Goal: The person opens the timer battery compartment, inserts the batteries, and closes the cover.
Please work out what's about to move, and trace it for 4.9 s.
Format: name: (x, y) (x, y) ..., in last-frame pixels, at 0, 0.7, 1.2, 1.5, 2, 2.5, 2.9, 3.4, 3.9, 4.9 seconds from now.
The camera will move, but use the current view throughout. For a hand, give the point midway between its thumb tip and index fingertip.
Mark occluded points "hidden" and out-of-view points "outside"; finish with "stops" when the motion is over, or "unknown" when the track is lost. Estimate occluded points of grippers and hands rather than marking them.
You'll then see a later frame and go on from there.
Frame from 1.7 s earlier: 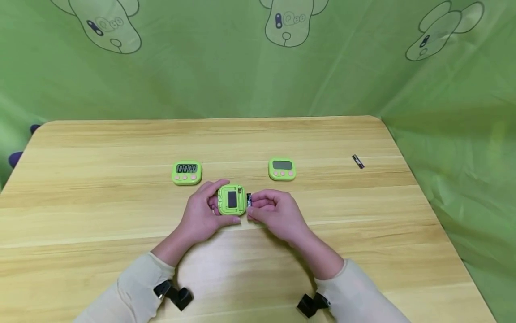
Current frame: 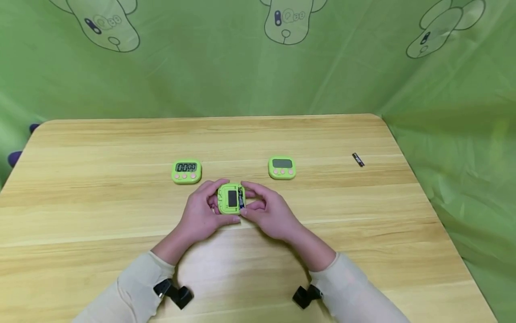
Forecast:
green battery cover: hidden hidden hidden hidden (276, 208) (271, 214) (273, 211) (268, 214) (259, 210) (242, 200)
right hand: (254, 196) (253, 197) (253, 195) (270, 197) (287, 208) (285, 213) (281, 211) (282, 212) (274, 209) (256, 196)

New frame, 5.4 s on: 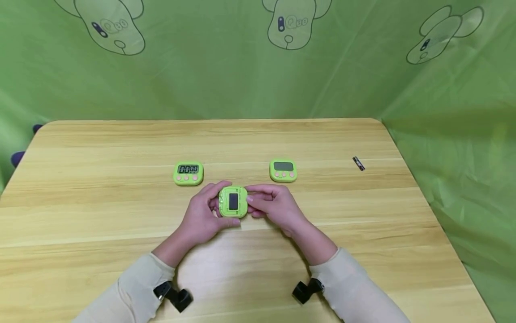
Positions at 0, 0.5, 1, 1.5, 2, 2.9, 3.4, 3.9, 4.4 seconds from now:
green digital timer: (233, 202) (232, 203) (235, 201) (239, 196) (242, 186) (238, 172) stops
left hand: (250, 202) (249, 203) (245, 198) (246, 193) (246, 189) (244, 173) (243, 175) (249, 186) (283, 191)
right hand: (258, 194) (257, 197) (259, 194) (260, 199) (268, 182) (259, 175) (259, 177) (275, 192) (309, 188)

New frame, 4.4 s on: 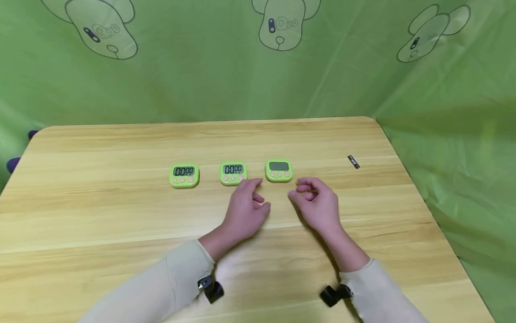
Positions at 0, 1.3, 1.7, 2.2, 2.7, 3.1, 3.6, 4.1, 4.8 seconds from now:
green digital timer: (279, 170) (277, 181) (263, 192) (249, 201) (245, 204) (244, 206) stops
left hand: (278, 191) (280, 187) (269, 191) (261, 199) (259, 203) (260, 206) stops
right hand: (305, 187) (301, 184) (285, 196) (273, 205) (265, 199) (265, 202) (265, 205) stops

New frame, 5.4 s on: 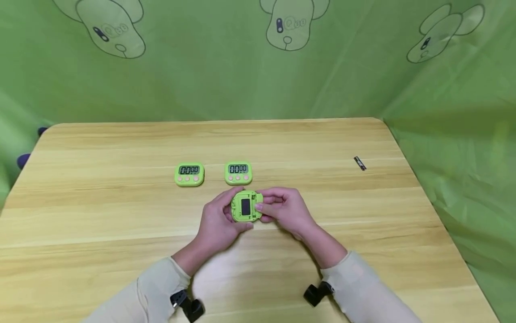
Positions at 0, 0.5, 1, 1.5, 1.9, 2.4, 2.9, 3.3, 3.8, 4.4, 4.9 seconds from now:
black AAA battery: (360, 163) (360, 163) (360, 163) (360, 163) (360, 163) (360, 163) (355, 163) (357, 164) (330, 169) (293, 187) (269, 199)
green battery cover: (259, 205) (270, 204) (280, 203) stops
right hand: (268, 201) (281, 198) (291, 197) (316, 187) (356, 172) (371, 165) (368, 166) (369, 166) (341, 173) (305, 194) (282, 206)

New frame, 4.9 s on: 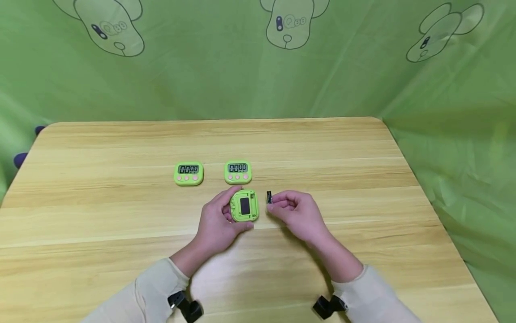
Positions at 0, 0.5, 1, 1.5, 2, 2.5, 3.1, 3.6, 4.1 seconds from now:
black AAA battery: (269, 198) (258, 206) (254, 207) stops
right hand: (282, 205) (271, 212) (269, 212) (269, 205) (265, 203) (264, 203) (279, 196) (289, 195) (288, 203)

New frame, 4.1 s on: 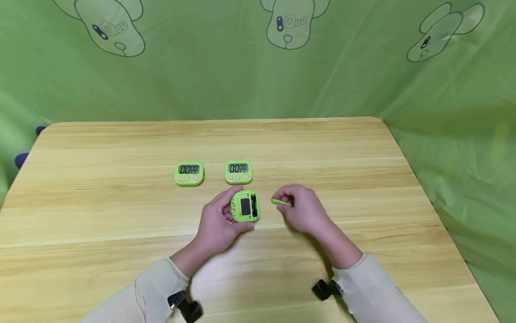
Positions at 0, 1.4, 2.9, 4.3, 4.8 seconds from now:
green digital timer: (245, 206) (245, 206) (245, 207) (251, 202) (267, 195)
green battery cover: (281, 202) (259, 205) (255, 206) hidden hidden
left hand: (262, 205) (261, 205) (261, 206) (260, 202) (270, 198)
right hand: (288, 203) (272, 201) (271, 201) (271, 206) (291, 189)

